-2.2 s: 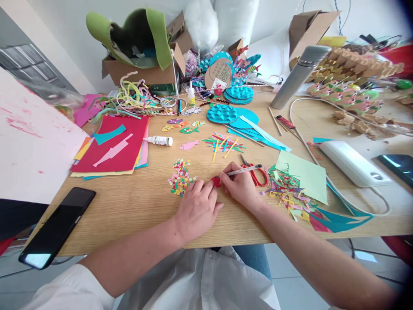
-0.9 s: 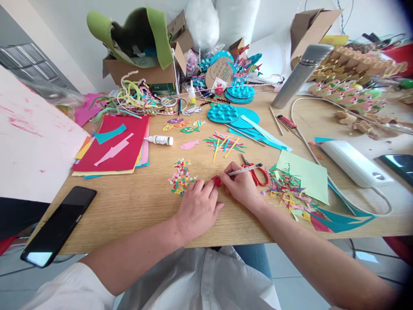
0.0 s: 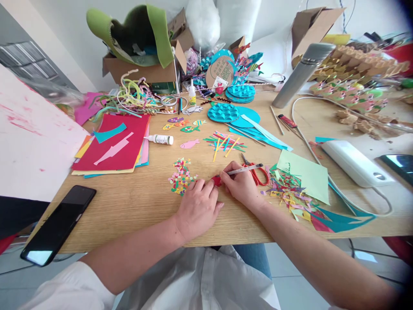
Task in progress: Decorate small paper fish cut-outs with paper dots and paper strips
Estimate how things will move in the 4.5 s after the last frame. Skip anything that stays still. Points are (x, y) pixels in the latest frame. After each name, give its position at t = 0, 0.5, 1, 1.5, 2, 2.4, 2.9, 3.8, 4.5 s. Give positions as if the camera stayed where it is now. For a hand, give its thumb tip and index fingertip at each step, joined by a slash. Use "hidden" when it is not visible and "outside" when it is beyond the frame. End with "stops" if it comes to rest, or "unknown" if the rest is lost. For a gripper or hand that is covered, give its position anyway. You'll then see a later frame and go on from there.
white pen with black tip: (244, 170) (247, 169) (246, 169) (245, 169) (246, 169) (265, 168) (247, 164) (242, 164) (243, 164)
right hand: (221, 174)/(226, 177) (222, 173)/(227, 176) (223, 175)/(227, 178) (223, 176)/(226, 179) (223, 176)/(227, 179) (236, 162)/(241, 166) (224, 173)/(228, 174) (222, 173)/(226, 177) (222, 174)/(227, 178)

